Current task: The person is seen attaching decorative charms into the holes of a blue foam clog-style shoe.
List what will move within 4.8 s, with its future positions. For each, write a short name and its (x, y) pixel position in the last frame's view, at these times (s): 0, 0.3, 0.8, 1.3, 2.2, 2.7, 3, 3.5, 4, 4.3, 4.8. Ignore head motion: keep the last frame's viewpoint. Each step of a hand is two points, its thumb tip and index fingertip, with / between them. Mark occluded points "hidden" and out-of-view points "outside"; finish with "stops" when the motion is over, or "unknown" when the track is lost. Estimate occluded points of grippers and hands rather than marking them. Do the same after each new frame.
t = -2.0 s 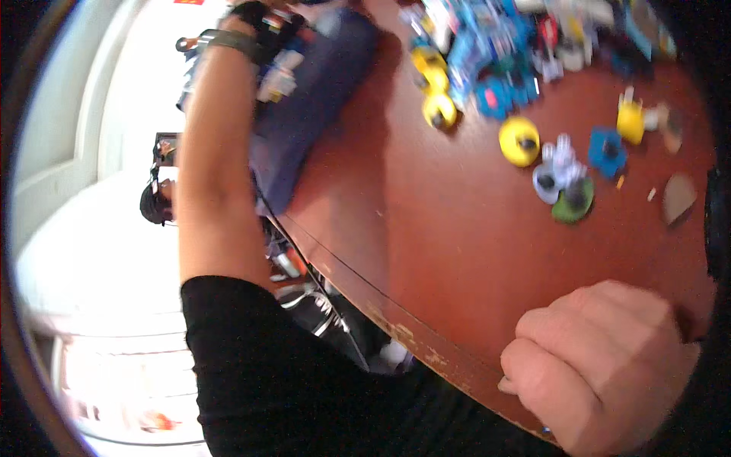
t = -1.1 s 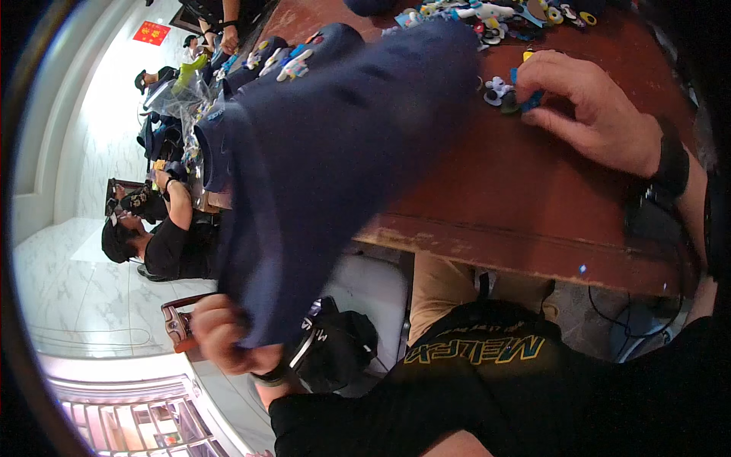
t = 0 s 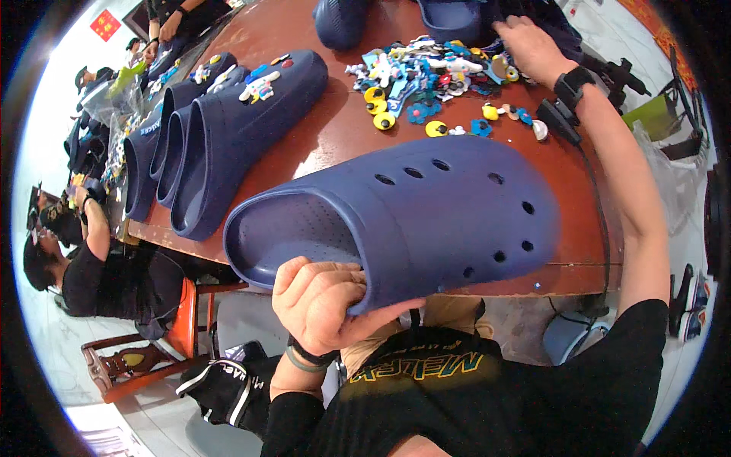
navy blue foam clog: (394, 223) (386, 238) (388, 228) (389, 231) (384, 224) (349, 184) (343, 209) (327, 197) (348, 187) (318, 189) (305, 190)
white and blue astronaut charm: hidden (503, 31) (424, 172) (408, 155) (406, 170) (338, 131) (367, 144) (340, 135) (363, 123) hidden hidden
rainbow heart charm: hidden hidden hidden hidden hidden hidden hidden hidden (466, 157) (428, 182) (416, 183)
left hand: (410, 290)/(364, 293) (385, 302)/(361, 308) (413, 283)/(366, 283) (413, 289)/(362, 291) (414, 273)/(360, 267) (355, 229)/(303, 231) (390, 248)/(338, 231) (367, 234)/(310, 234) (378, 223)/(331, 214) (397, 234)/(353, 211) (403, 186)/(379, 182)
right hand: (518, 42)/(499, 26) (507, 33)/(497, 20) (432, 161)/(414, 150) (433, 154)/(426, 144) (441, 185)/(421, 168) (543, 56)/(543, 60) (524, 124)/(523, 109) (504, 120)/(500, 107) (470, 147)/(463, 143) (429, 173)/(429, 173) (433, 191)/(416, 171)

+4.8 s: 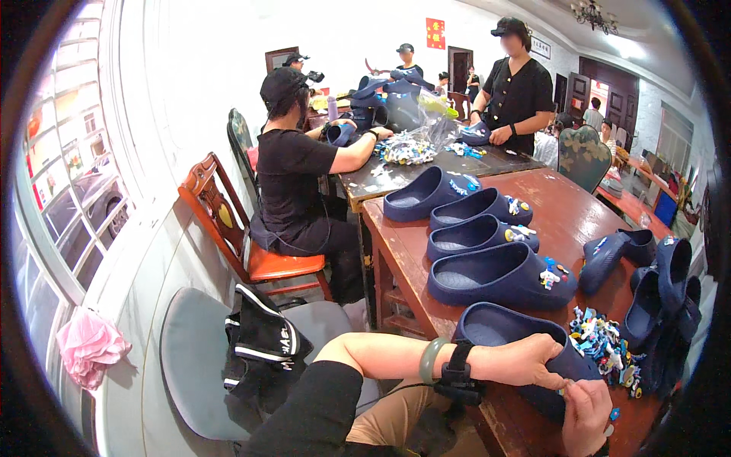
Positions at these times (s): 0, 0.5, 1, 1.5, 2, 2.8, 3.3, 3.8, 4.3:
navy blue foam clog: (520, 340) (531, 345) (524, 348) (544, 366) (554, 363) (553, 369) (552, 369) (544, 365) (536, 360)
rainbow heart charm: (566, 390) (561, 386) (558, 392) (560, 377) (548, 374) (548, 377) (546, 378) (551, 380) (553, 384)
yellow square charm: (611, 391) (611, 391) (611, 391) (611, 391) (611, 391) (611, 391) (606, 395) (596, 388) (579, 387)
left hand: (560, 386)/(548, 374) (552, 386)/(543, 375) (549, 397)/(546, 395) (563, 353)/(553, 362) (542, 381)/(546, 371) (548, 382)/(548, 372) (546, 383)/(548, 374) (549, 387)/(551, 379) (516, 377)/(519, 363)
right hand: (565, 401)/(569, 385) (542, 414)/(564, 386) (554, 409)/(563, 394) (559, 390)/(566, 379) (537, 412)/(556, 386) (608, 368)/(619, 348) (595, 401)/(597, 391) (583, 395)/(587, 379) (572, 403)/(577, 390)

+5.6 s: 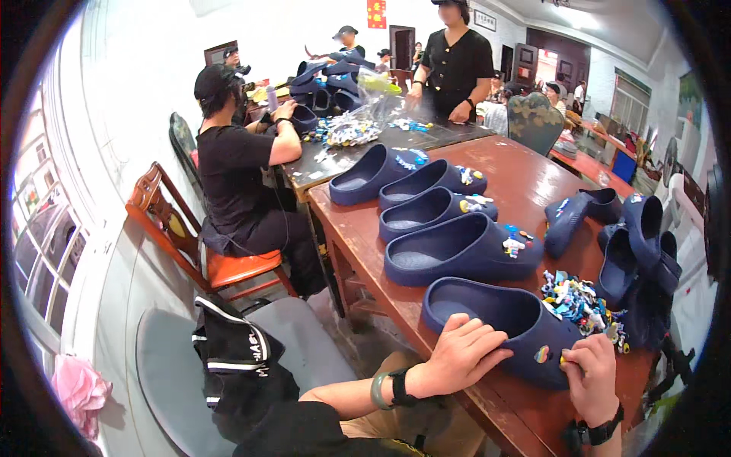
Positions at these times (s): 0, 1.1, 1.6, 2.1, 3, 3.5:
navy blue foam clog: (505, 329) (511, 331) (513, 330) (512, 329) (508, 330) (520, 332)
left hand: (506, 353)/(503, 339) (495, 360)/(496, 346) (491, 361)/(494, 345) (492, 359)/(491, 349) (492, 354)/(491, 342) (492, 347)/(493, 334)
right hand: (568, 365)/(571, 360) (559, 379)/(566, 365) (550, 393)/(555, 371) (556, 365)/(568, 346) (552, 364)/(560, 361) (616, 338)/(613, 340)

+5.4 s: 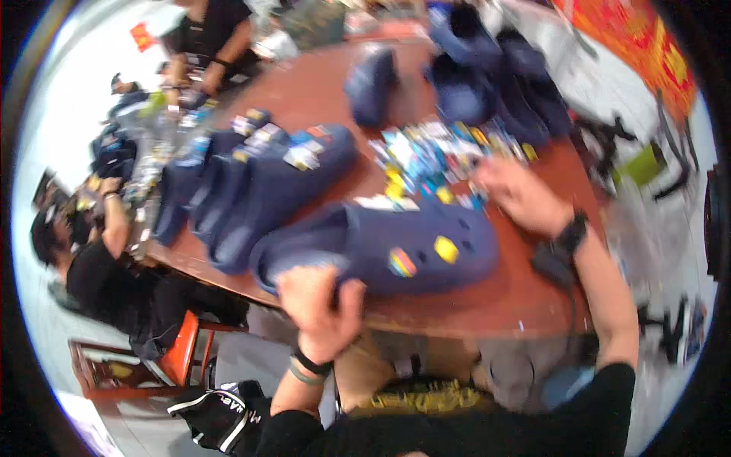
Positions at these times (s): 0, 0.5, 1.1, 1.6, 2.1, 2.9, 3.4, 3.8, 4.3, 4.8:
navy blue foam clog: (377, 246) (378, 260) (384, 260) (370, 260) (361, 261) (375, 260) stops
white and blue astronaut charm: (386, 203) (407, 213) (400, 215) (399, 214) (404, 215) stops
rainbow heart charm: (402, 263) (427, 267) (415, 278) (426, 269) (428, 263) (420, 265) stops
yellow square charm: (447, 249) (463, 258) (458, 265) (462, 259) stops
small white and teal charm: (476, 189) (505, 184) (448, 212) (449, 215) (447, 213) (445, 216) stops
left hand: (357, 279)/(340, 268) (384, 284)/(363, 277) (372, 293)/(352, 281) (384, 288)/(360, 276) (387, 282)/(360, 269) (218, 281)/(195, 280) (192, 406)/(166, 349) outside/(127, 383) unknown
right hand: (492, 190)/(479, 182) (506, 184)/(502, 186) (449, 207)/(451, 207) (481, 232)/(459, 216) (477, 229)/(455, 217) outside/(297, 400) outside/(308, 444) outside unknown

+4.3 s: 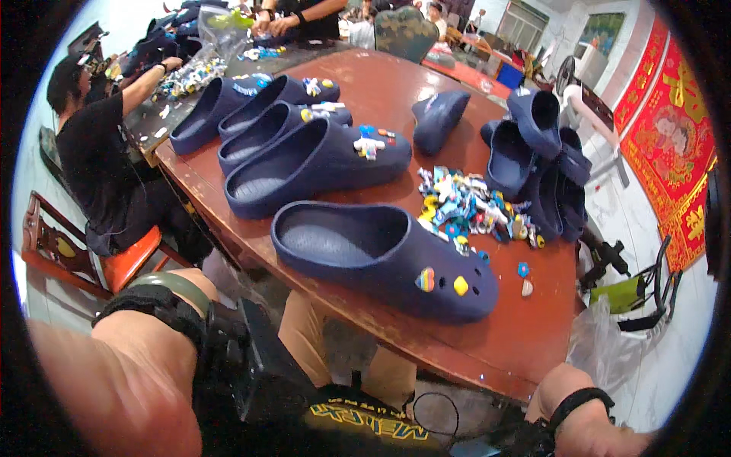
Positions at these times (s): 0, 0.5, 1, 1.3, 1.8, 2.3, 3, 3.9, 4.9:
navy blue foam clog: (386, 260) (386, 260) (390, 256) (389, 256) (400, 251) (392, 257) (399, 255) (386, 257) (378, 254)
blue flower charm: (523, 270) (523, 270) (511, 280) (506, 284) (527, 289) (508, 299) (479, 267) (470, 271) (482, 270)

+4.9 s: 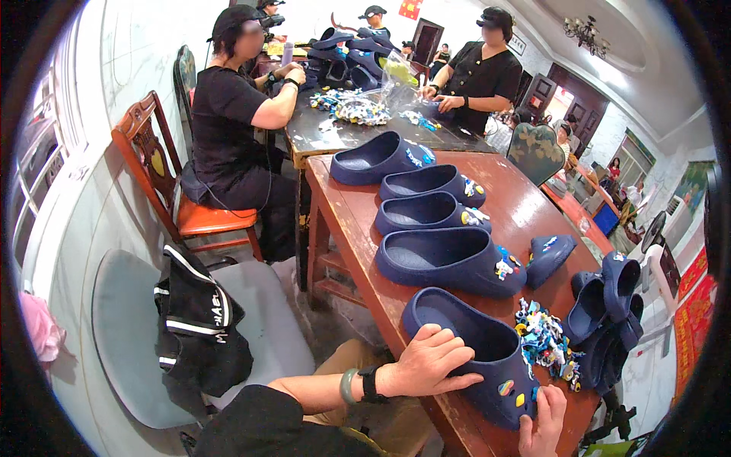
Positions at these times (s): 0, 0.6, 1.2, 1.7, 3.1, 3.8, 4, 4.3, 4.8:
navy blue foam clog: (477, 354) (476, 356) (478, 361) (482, 362) (496, 371) (487, 365) stops
rainbow heart charm: (506, 388) (507, 388) (507, 390) (503, 385) (491, 379) stops
gray-brown half-round charm: hidden hidden hidden hidden (545, 411) (518, 405) stops
left hand: (477, 377)/(467, 358) (477, 379)/(467, 357) (476, 381)/(467, 359) (484, 376)/(487, 353) (495, 353)/(513, 336) (499, 365)/(513, 343) stops
right hand: (529, 414)/(540, 392) (501, 429)/(540, 388) (499, 432)/(538, 397) (493, 429)/(536, 393) (541, 417)/(543, 415) (521, 412)/(527, 408) (516, 415)/(526, 404) (510, 422)/(525, 405) (503, 425)/(519, 410)

